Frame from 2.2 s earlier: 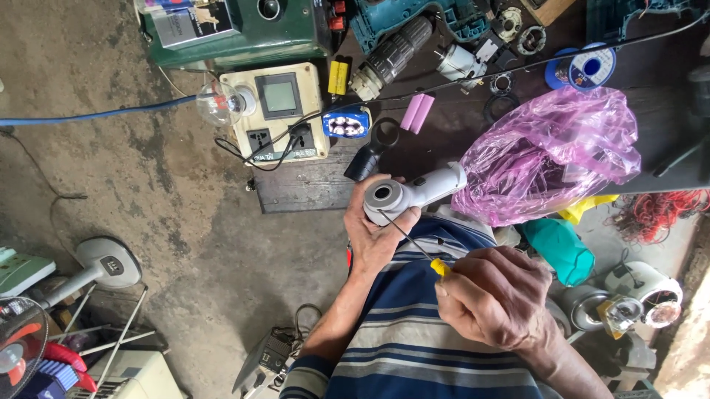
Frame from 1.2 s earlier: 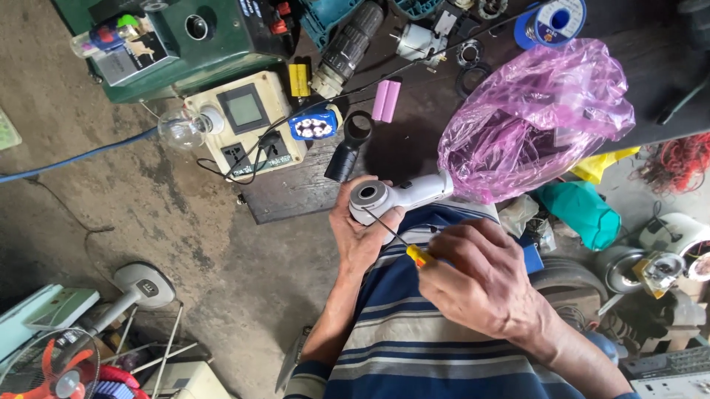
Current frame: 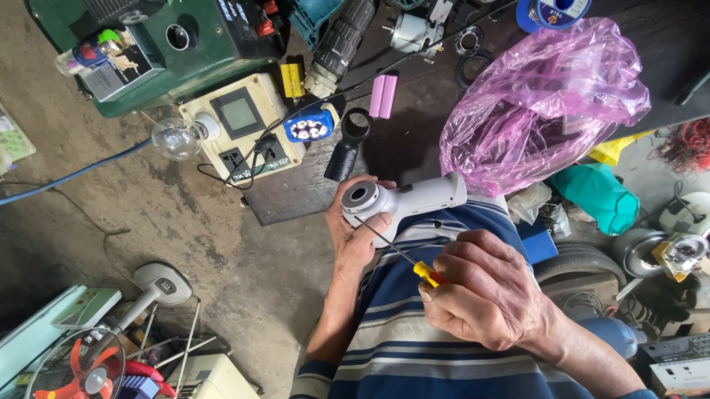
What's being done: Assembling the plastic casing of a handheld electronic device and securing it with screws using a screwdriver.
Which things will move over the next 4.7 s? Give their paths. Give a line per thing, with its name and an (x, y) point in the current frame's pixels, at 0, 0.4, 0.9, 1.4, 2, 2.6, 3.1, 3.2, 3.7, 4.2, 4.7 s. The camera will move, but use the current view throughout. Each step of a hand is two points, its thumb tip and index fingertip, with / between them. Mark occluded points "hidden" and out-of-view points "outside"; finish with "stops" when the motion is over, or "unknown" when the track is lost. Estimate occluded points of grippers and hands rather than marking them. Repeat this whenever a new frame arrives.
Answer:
white handheld device casing: (394, 204) (392, 196) (401, 214) (407, 212) (427, 215) (431, 207) (425, 204) (424, 203) stops
yellow-handled screwdriver: (422, 269) (405, 260) (426, 274) (440, 270) (479, 266) (478, 258) (466, 256) (467, 250) stops
left hand: (388, 219)/(376, 183) (395, 212)/(372, 181) (406, 229)/(386, 202) (412, 224)/(391, 199) (429, 224)/(411, 197) (433, 219)/(413, 191) (428, 217)/(408, 190) stops
right hand: (427, 280)/(438, 286) (403, 280)/(410, 276) (427, 298)/(426, 287) (447, 295)/(444, 291) (486, 282)/(475, 274) (464, 282)/(485, 261) (463, 271)/(474, 266) (461, 266)/(478, 263) (445, 271)/(476, 253) (446, 272)/(482, 252) (447, 267)/(486, 251)

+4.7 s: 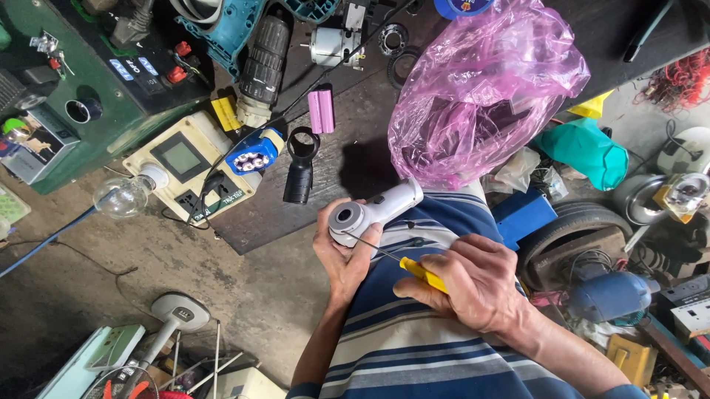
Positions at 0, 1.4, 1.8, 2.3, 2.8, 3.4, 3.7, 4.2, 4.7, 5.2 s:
white handheld device casing: (371, 214) (383, 218) (403, 221) (442, 213) (465, 198) (436, 226) (425, 228) (410, 216) (408, 213) (405, 213)
yellow-handled screwdriver: (406, 264) (420, 268) (446, 270) (501, 258) (504, 226) (445, 282) (436, 286) (442, 271) (449, 255) (453, 236)
left hand: (378, 227)/(354, 204) (387, 229)/(364, 205) (406, 233)/(384, 206) (448, 228)/(429, 202) (472, 204)/(457, 183) (444, 232)/(429, 220) (435, 236)/(417, 223) (421, 221)/(402, 214) (418, 217)/(400, 208) (404, 213)/(394, 203)
right hand: (390, 289)/(426, 267) (404, 297)/(434, 273) (436, 298)/(455, 275) (496, 279)/(508, 261) (496, 239)/(511, 230) (457, 286)/(467, 265) (452, 289)/(440, 275) (444, 283)/(436, 272) (447, 262)/(446, 251) (452, 243)/(456, 234)

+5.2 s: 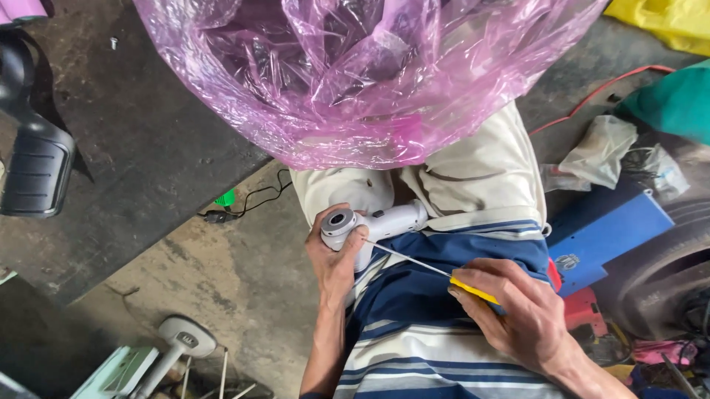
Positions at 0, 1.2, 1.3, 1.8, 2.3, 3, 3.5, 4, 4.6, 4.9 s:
yellow-handled screwdriver: (455, 279) (385, 281) (380, 289) (383, 286) (390, 280) (383, 289) (388, 291) (385, 290) (391, 286) (385, 291)
left hand: (364, 229)/(349, 209) (372, 231)/(354, 213) (373, 231)/(354, 214) (375, 231)/(355, 216) (373, 229)/(355, 216) (377, 231)/(357, 218) stops
right hand: (454, 293)/(459, 274) (400, 320)/(383, 296) (392, 326)/(376, 311) (366, 318)/(392, 296) (371, 300)/(428, 306) (378, 312)/(392, 309) (383, 318)/(395, 298) (381, 310)/(395, 303) (375, 318)/(400, 285) (382, 309)/(393, 304)

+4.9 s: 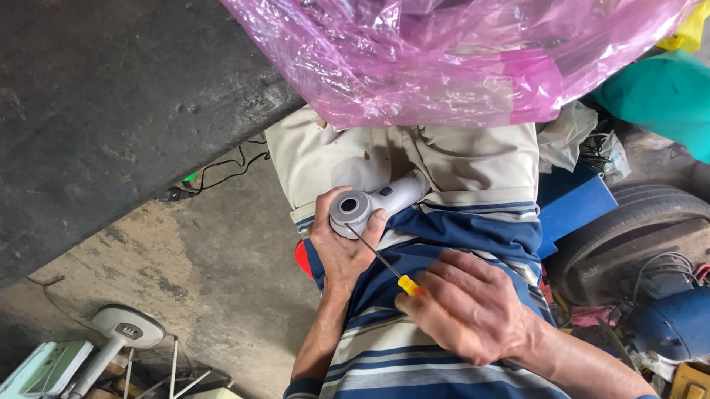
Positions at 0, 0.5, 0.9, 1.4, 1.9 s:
white handheld device casing: (375, 205) (375, 207) (375, 212) (336, 231) (83, 195)
yellow-handled screwdriver: (405, 283) (409, 281) (416, 277) (641, 267) hidden
left hand: (380, 212)/(352, 194) (379, 211)/(352, 194) (375, 212)/(357, 196) (344, 237)/(302, 224) (191, 275)/outside
right hand: (400, 304)/(417, 299) (394, 306)/(428, 282) (394, 295)/(428, 272) (460, 278)/(434, 281) unknown

